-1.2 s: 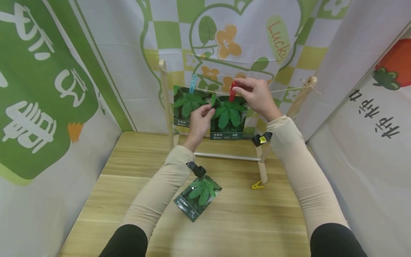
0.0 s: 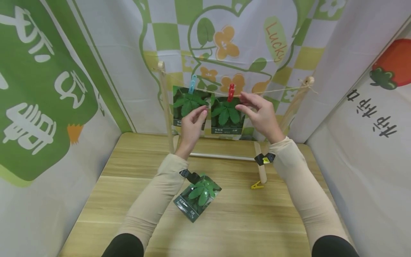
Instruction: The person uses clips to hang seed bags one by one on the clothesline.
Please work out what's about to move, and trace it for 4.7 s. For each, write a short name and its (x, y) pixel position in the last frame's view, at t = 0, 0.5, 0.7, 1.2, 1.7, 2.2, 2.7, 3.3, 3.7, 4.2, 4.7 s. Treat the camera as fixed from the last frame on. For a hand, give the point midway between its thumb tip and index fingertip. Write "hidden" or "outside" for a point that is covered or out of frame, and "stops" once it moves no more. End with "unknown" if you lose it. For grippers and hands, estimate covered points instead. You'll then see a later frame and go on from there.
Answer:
left hand: (201, 109) (200, 114) (200, 118) (196, 127) (197, 136) (196, 145) (194, 151) (193, 158) (193, 162) (193, 167) (195, 170)
right hand: (232, 101) (232, 112) (233, 116) (234, 125) (235, 133) (237, 145) (240, 152) (241, 160) (241, 166) (245, 173) (250, 179)

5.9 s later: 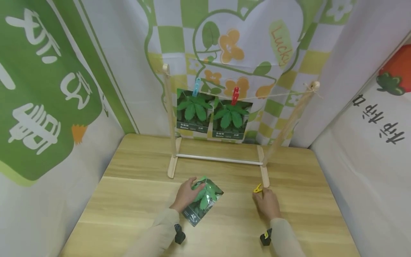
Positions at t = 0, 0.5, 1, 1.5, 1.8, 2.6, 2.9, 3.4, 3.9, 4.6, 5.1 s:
yellow clip: (258, 188) (255, 183) (254, 183) (254, 186) (253, 188) (253, 188) (253, 189) (252, 190) (250, 190) (251, 186) (254, 178)
left hand: (195, 179) (196, 182) (196, 182) (197, 184) (199, 187) (198, 188) (195, 188) (194, 189) (193, 190) (193, 185) (194, 180)
right hand: (252, 189) (247, 186) (246, 183) (244, 189) (242, 186) (243, 189) (243, 190) (242, 189) (240, 188) (241, 183) (244, 176)

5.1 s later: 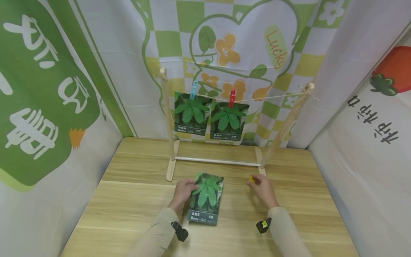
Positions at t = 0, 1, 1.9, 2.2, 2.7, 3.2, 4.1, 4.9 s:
green seed bag: (206, 198) (212, 184) (215, 175) (219, 168) (223, 162) (229, 155) (243, 146) (258, 139)
yellow clip: (252, 180) (259, 165) (259, 151) (259, 148) (261, 141) (264, 132) (269, 111) (275, 92)
left hand: (193, 183) (197, 170) (199, 161) (203, 155) (207, 149) (211, 143) (224, 136) (237, 130)
right hand: (243, 178) (250, 164) (250, 151) (250, 149) (251, 142) (255, 133) (261, 112) (270, 88)

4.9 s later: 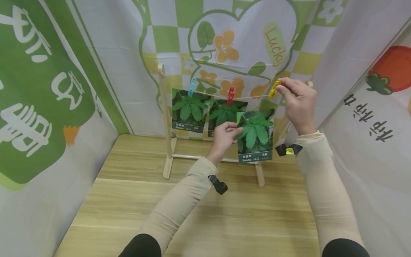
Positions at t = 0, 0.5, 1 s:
green seed bag: (256, 136) (262, 132) (266, 128)
left hand: (235, 127) (243, 124) (244, 119)

